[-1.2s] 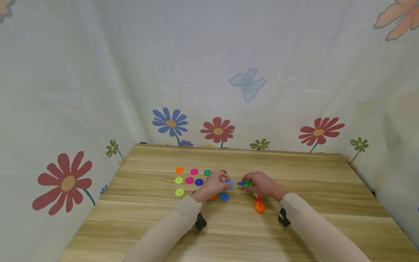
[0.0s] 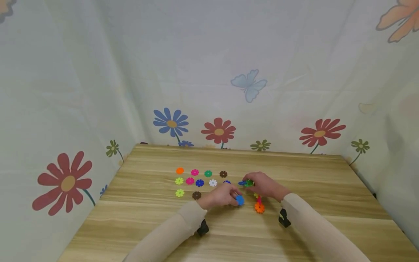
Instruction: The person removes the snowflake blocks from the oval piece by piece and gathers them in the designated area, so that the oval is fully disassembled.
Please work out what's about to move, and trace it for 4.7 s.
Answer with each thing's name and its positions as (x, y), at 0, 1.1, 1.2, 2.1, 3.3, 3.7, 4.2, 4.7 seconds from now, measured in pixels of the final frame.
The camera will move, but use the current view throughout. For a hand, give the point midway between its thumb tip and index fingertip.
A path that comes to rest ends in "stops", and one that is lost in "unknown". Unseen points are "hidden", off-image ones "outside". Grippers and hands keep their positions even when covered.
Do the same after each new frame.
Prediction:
left hand: (235, 198) (236, 198) (236, 198) (237, 197) (235, 186) (234, 182) stops

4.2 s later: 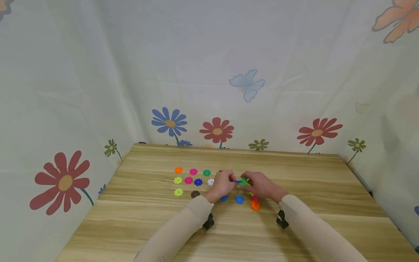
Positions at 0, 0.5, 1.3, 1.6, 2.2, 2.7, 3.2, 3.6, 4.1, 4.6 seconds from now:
light blue snowflake block: (238, 182) (239, 181) (236, 180) (236, 179) (236, 180) (236, 179) (230, 174) (228, 179) (230, 185) (233, 187)

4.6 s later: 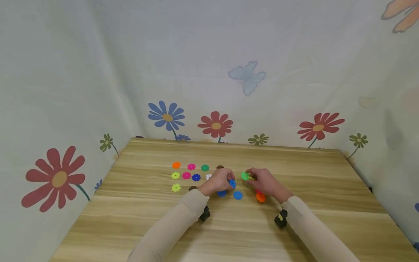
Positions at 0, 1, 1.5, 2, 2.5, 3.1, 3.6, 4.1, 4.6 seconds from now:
bright green snowflake block: (245, 175) (243, 178) (240, 178) (240, 179) (237, 177) (236, 178) (236, 177) (236, 175) (230, 173)
linked pink and orange snowflake blocks: (261, 196) (260, 197) (259, 197) (258, 196) (256, 187) (256, 191) stops
left hand: (230, 183) (228, 183) (232, 178) (232, 176) (231, 176) (232, 175) (231, 174) (232, 174) (226, 170)

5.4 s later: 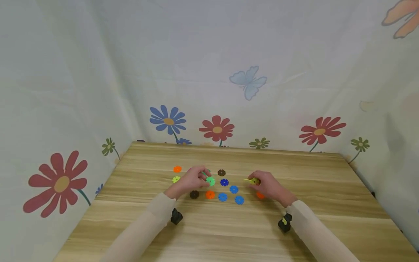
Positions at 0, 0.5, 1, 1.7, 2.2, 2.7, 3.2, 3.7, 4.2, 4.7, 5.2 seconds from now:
bright green snowflake block: (211, 181) (207, 194) (205, 206) stops
yellow snowflake block: (248, 180) (249, 178) (250, 179) (249, 180) (246, 181) (244, 182) (242, 182) (239, 180) stops
yellow snowflake block: (254, 180) (255, 180) (254, 181) (254, 181) (251, 182) (249, 182) (246, 183) (245, 180) stops
linked pink and orange snowflake blocks: (260, 194) (261, 195) (261, 196) (261, 196) (259, 196) (258, 196) (256, 196) (253, 183) (253, 180) stops
left hand: (207, 180) (203, 192) (201, 203) (203, 200) (221, 186) (233, 180) stops

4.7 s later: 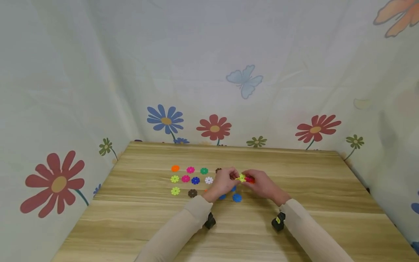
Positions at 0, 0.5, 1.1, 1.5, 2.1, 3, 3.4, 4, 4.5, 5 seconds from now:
yellow snowflake block: (237, 178) (236, 178) (235, 180) (228, 179) (220, 181) (224, 205) stops
left hand: (235, 179) (233, 178) (232, 180) (226, 179) (218, 180) (219, 204) (219, 204) (218, 198) (224, 183) (230, 178)

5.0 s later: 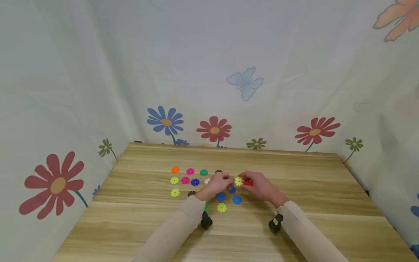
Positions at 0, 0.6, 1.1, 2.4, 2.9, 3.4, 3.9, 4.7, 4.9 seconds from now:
yellow snowflake block: (238, 180) (235, 179) (235, 180) (234, 182) (226, 180) (223, 185) (227, 195) (234, 208) (235, 210)
left hand: (230, 179) (228, 177) (228, 178) (229, 179) (223, 177) (221, 182) (224, 194) (230, 208) (230, 209)

